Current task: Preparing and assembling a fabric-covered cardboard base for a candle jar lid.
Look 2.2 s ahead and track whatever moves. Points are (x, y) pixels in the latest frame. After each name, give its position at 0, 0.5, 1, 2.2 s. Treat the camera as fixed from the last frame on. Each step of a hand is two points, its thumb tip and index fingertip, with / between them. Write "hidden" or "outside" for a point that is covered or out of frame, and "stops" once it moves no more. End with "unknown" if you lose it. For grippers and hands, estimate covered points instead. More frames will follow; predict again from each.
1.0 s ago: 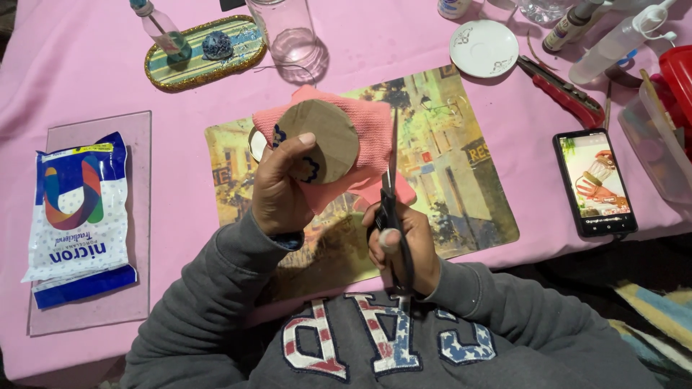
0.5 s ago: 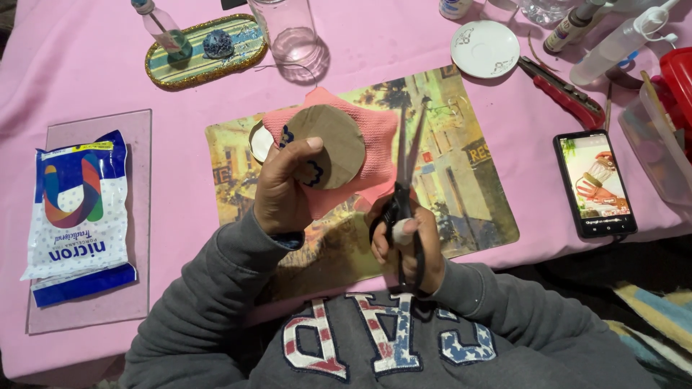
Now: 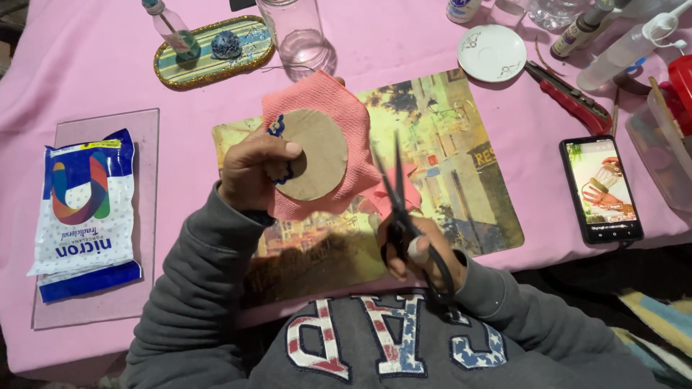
round cardboard disc: (307, 155) (319, 164) (321, 170) (309, 176)
coral pink fabric: (322, 149) (337, 159) (337, 162) (327, 171)
left hand: (293, 150)/(286, 149) (304, 158)/(301, 155) (316, 158)/(326, 140) (307, 160)/(327, 133)
right hand: (426, 236)/(381, 257) (423, 270)/(374, 233) (391, 244)/(384, 229) (382, 245)/(385, 231)

